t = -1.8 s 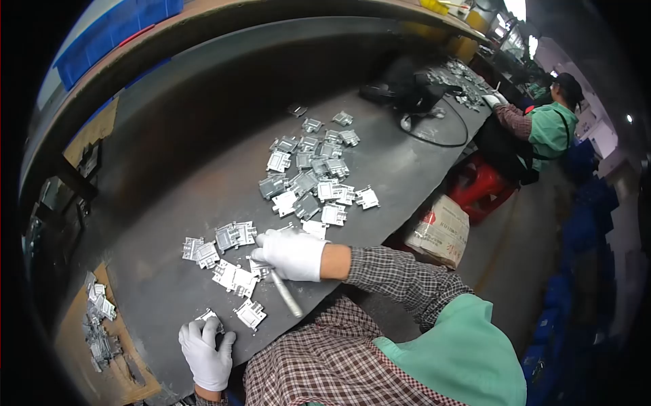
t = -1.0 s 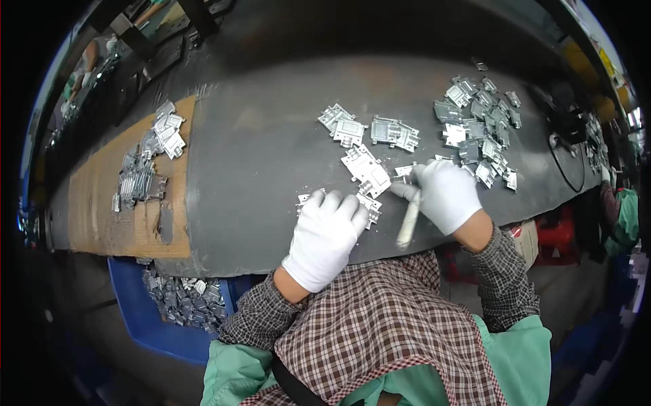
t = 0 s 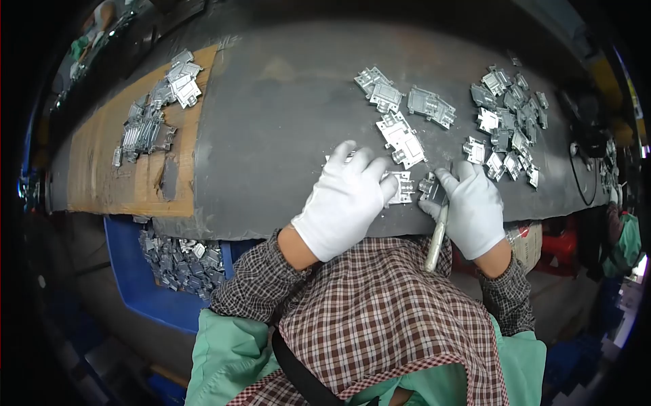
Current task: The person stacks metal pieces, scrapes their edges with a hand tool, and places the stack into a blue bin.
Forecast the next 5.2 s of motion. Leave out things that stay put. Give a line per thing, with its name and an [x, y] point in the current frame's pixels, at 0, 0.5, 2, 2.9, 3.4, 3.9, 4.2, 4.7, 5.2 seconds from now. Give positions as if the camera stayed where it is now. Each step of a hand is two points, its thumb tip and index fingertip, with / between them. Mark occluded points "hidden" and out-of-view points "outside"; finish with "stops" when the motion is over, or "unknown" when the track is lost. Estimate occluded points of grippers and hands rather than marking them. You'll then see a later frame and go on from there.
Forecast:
metal scraping tool: [442, 223] [500, 231] [425, 217] [419, 209] [434, 177] [428, 188] [399, 135] [415, 110] [440, 123]
stack of metal pieces: [430, 187] [435, 188] [409, 195] [410, 186] [410, 168] [411, 173] [392, 116] [392, 98] [413, 100]
flat silver metal piece: [342, 168] [342, 168] [342, 168] [352, 189] [352, 188] [354, 187] [354, 188] [353, 189] hidden
left hand: [380, 195]/[392, 181] [378, 219]/[378, 207] [348, 200]/[342, 140] [348, 211]/[343, 173] [350, 209]/[344, 171] [350, 209]/[344, 170] [349, 209]/[344, 171] [350, 211]/[343, 171] [368, 159]/[344, 120]
right hand: [427, 202]/[445, 170] [459, 190]/[468, 159] [406, 213]/[424, 167] [402, 203]/[421, 165] [415, 183]/[407, 141] [413, 193]/[420, 154] [376, 133]/[412, 109] [401, 110]/[403, 80] [403, 128]/[412, 92]

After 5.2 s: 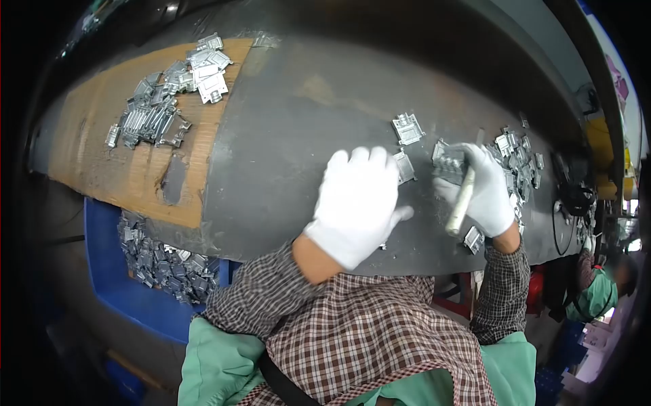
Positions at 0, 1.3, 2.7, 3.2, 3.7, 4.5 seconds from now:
metal scraping tool: [467, 188] [440, 224] [418, 259] [392, 262] [394, 269] [409, 253]
stack of metal pieces: [449, 162] [427, 208] [395, 225] [395, 223] [406, 230] [411, 230]
left hand: [399, 208]/[387, 168] [399, 202]/[420, 161] [401, 244]/[378, 202] [401, 244]/[408, 197] [400, 242]/[424, 194] [409, 236]/[422, 197]
right hand: [433, 185]/[449, 153] [415, 225]/[434, 192] [387, 247]/[408, 207] [388, 250]/[422, 204] [403, 237]/[432, 202] [417, 214]/[417, 195]

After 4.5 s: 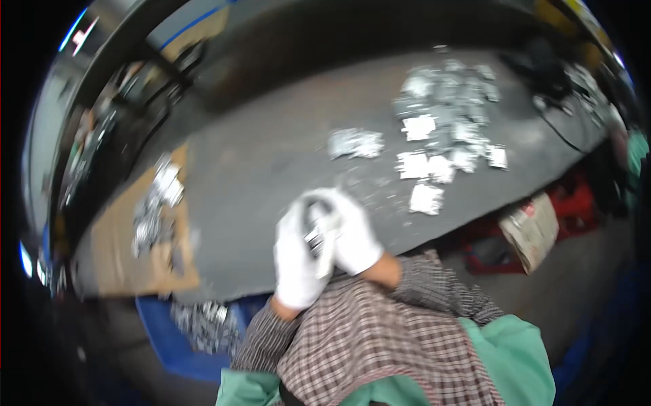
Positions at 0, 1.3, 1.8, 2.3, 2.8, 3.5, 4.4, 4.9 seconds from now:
metal scraping tool: [328, 249] [400, 212] [371, 218] [362, 213] [391, 192] [380, 204] [387, 215] [405, 204]
stack of metal pieces: [316, 228] [319, 237] [318, 247] [315, 237] [323, 237] stops
left hand: [323, 234]/[301, 198] [326, 249]/[305, 211] [324, 256]/[307, 215] [326, 252]/[303, 212] [327, 245]/[309, 216] stops
right hand: [313, 213]/[308, 197] [367, 178]/[342, 162] [352, 188]/[320, 180] [338, 186]/[312, 179] [355, 181]/[339, 189] [341, 211]/[339, 229] [343, 223]/[341, 238] [361, 204]/[348, 217]

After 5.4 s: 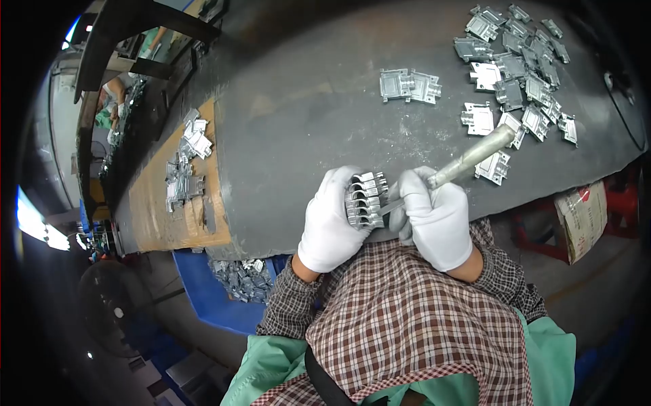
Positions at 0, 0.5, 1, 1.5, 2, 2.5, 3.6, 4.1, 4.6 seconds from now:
metal scraping tool: [450, 172] [445, 175] [444, 163] [433, 156] [427, 150] [453, 159] [407, 170] [403, 162] [406, 172]
stack of metal pieces: [366, 200] [365, 201] [362, 202] [361, 204] [361, 203] [336, 192] stops
left hand: [375, 210]/[360, 170] [375, 206]/[357, 171] [377, 205]/[352, 172] [376, 207]/[349, 174] [374, 205]/[349, 172] [348, 205]/[315, 171] stops
right hand: [400, 176]/[390, 196] [380, 174]/[379, 182] [389, 161]/[378, 181] [379, 156]/[369, 175] [371, 152]/[364, 168] [414, 152]/[398, 175] [357, 171]/[351, 188] [347, 173]/[343, 187] [357, 179]/[351, 197]

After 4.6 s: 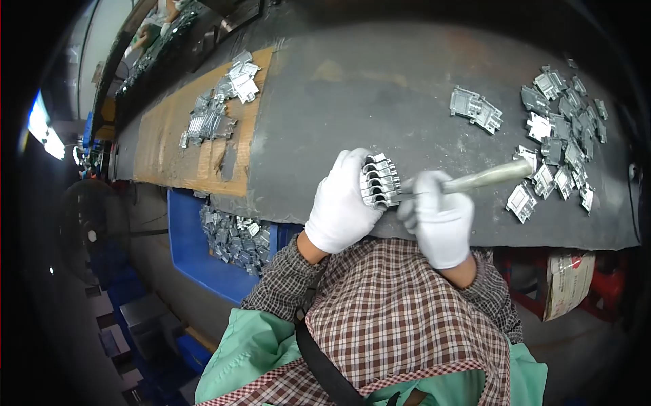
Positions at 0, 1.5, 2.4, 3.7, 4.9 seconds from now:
metal scraping tool: [463, 183] [476, 191] [426, 231] [433, 189] [479, 189]
stack of metal pieces: [380, 181] [337, 216] [381, 189] [381, 186] [411, 196]
left hand: [386, 193]/[369, 155] [350, 255]/[339, 177] [378, 222]/[361, 148] [381, 212]/[372, 155] [414, 222]/[410, 159]
right hand: [419, 174]/[403, 188] [440, 178]/[426, 184] [403, 187]/[405, 163] [397, 145]/[408, 120] [471, 156]/[441, 130]

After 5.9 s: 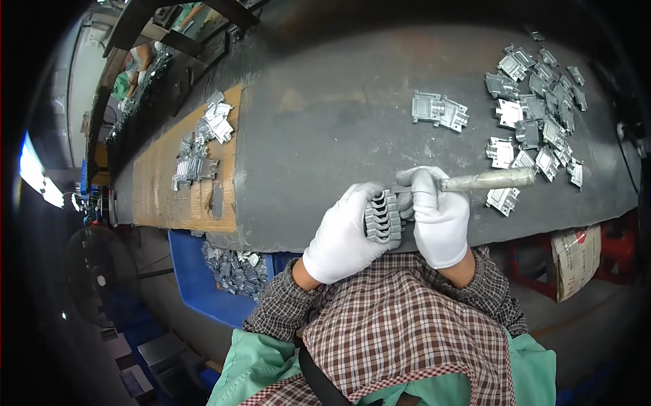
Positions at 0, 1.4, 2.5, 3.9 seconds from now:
metal scraping tool: [463, 183] [461, 189] [466, 192] [463, 221]
right hand: [415, 172]/[399, 179] [414, 189]/[400, 205] [420, 181]/[398, 195] [430, 220]/[405, 236]

